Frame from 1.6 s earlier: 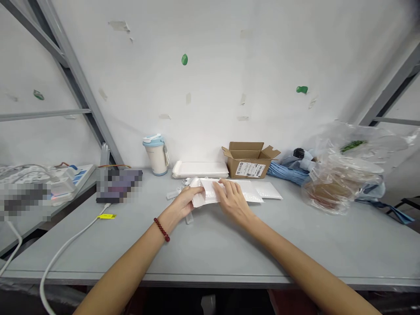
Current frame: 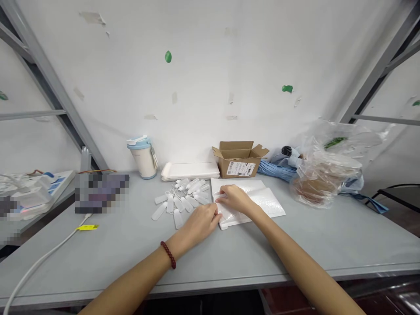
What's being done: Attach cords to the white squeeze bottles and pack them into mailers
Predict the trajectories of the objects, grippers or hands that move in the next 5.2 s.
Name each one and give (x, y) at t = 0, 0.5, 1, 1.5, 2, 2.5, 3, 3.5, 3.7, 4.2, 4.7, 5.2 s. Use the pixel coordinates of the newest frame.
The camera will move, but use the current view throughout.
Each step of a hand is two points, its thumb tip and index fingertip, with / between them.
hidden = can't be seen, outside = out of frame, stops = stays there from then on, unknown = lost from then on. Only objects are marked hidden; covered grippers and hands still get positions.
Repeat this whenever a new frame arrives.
left hand: (221, 213)/(218, 217) (229, 227)/(233, 216) (233, 224)/(242, 214) (236, 224)/(241, 212) (237, 215)/(234, 206) (240, 218)/(246, 211) (236, 211)/(239, 206) (240, 213)/(243, 205) (240, 214)/(245, 205) (245, 213)/(250, 209) (186, 178)/(192, 177) (187, 181)/(192, 177)
right hand: (219, 199)/(220, 196) (237, 190)/(238, 179) (247, 191)/(234, 181) (239, 193)/(234, 182) (229, 181)/(231, 178) (229, 177)/(230, 179) (228, 179)/(229, 186) (228, 184)/(227, 182) (228, 184)/(227, 180) (229, 185)/(228, 180) (229, 185)/(228, 183) (229, 185)/(228, 184)

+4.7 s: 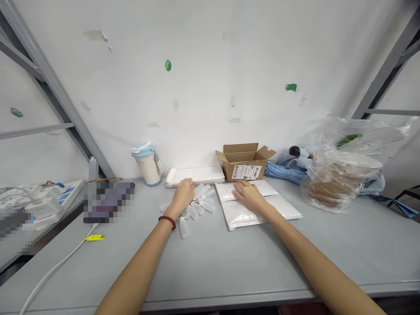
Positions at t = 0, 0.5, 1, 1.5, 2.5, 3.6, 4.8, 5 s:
white bubble mailer: (196, 174) (195, 175) (195, 173) (206, 182) (225, 193) (236, 196) (243, 196) (243, 196)
left hand: (190, 185)/(196, 184) (191, 189)/(197, 184) (199, 185)/(194, 179) (201, 190)/(209, 191) (199, 190)/(200, 186) (207, 195)/(203, 200) unknown
right hand: (234, 191)/(233, 189) (234, 191)/(233, 190) (232, 191)/(229, 183) (228, 192)/(218, 180) (224, 201)/(218, 183) (224, 205)/(218, 182) (227, 195)/(224, 184) (226, 197)/(225, 184)

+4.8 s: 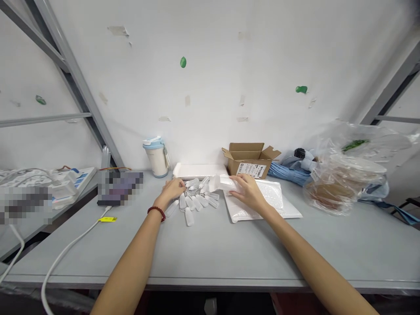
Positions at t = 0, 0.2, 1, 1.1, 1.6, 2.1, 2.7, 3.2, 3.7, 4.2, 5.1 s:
small white squeeze bottle: hidden (191, 182) (192, 182) (193, 182) (200, 177) (216, 184) hidden hidden hidden hidden hidden
small white squeeze bottle: hidden hidden hidden hidden hidden hidden (195, 186) (201, 183) (209, 187) hidden hidden
right hand: (231, 190)/(229, 179) (231, 191)/(229, 179) (230, 192)/(230, 179) (230, 192)/(229, 179) (230, 193)/(229, 181) (231, 194)/(228, 181) (235, 192)/(230, 182) (232, 194)/(229, 182) (229, 199)/(227, 184) (232, 201)/(224, 188) (231, 196)/(226, 185)

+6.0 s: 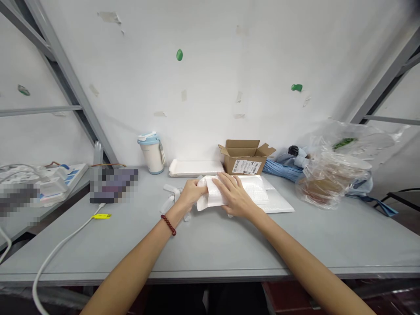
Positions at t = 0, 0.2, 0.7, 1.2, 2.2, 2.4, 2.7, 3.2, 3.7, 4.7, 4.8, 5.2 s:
white bubble mailer: (233, 191) (227, 191) (230, 185) (237, 188) (253, 177) (252, 178) (252, 179) (251, 179) stops
left hand: (214, 188)/(210, 189) (212, 185)/(211, 186) (210, 176)/(210, 183) (212, 179)/(213, 179) (223, 184)/(212, 184) (224, 189)/(222, 187) (226, 194)/(229, 183) (221, 193)/(225, 179) (221, 197)/(224, 180) (183, 176)/(185, 176) (180, 177)/(184, 176) (177, 179)/(182, 173)
right hand: (224, 201)/(214, 180) (225, 198)/(212, 181) (230, 186)/(218, 180) (234, 183)/(222, 181) (234, 177)/(227, 176) (234, 176)/(229, 170) (237, 181)/(229, 175) (232, 188)/(224, 179) (240, 185)/(228, 178) (232, 189)/(229, 179) stops

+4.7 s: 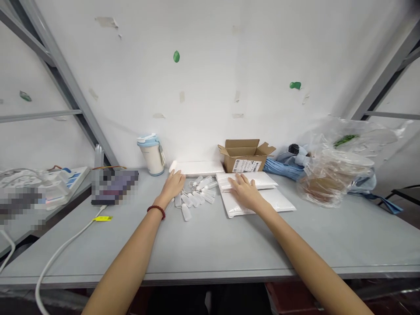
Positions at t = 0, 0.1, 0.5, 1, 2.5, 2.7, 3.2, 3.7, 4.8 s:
white bubble mailer: (197, 167) (196, 167) (196, 166) (191, 166) (231, 187) (236, 191) (236, 192) (242, 191) (241, 192)
left hand: (183, 177)/(185, 177) (180, 178)/(184, 177) (177, 180)/(182, 174) (172, 170)/(176, 163) (204, 181)/(205, 181) (210, 190)/(212, 187) (211, 193)/(208, 197) unknown
right hand: (232, 189)/(229, 180) (233, 189)/(229, 179) (233, 189)/(229, 179) (233, 189)/(230, 179) (217, 201)/(213, 179) (213, 211)/(215, 176) (218, 203)/(216, 177) (224, 195)/(220, 179) (223, 197)/(220, 180)

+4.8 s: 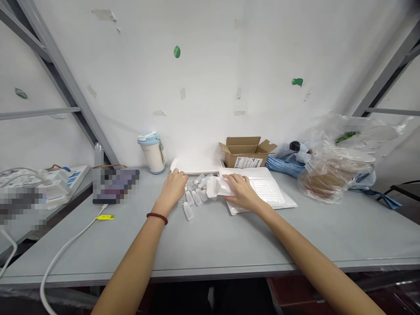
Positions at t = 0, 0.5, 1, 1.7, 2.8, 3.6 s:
small white squeeze bottle: hidden hidden (198, 173) (215, 181) hidden hidden
small white squeeze bottle: hidden hidden hidden (179, 192) (178, 195) (213, 180)
left hand: (179, 182)/(187, 184) (181, 181)/(184, 182) (193, 169)/(192, 174) (214, 182)/(216, 183) (184, 184)/(182, 182) (210, 178)/(209, 178)

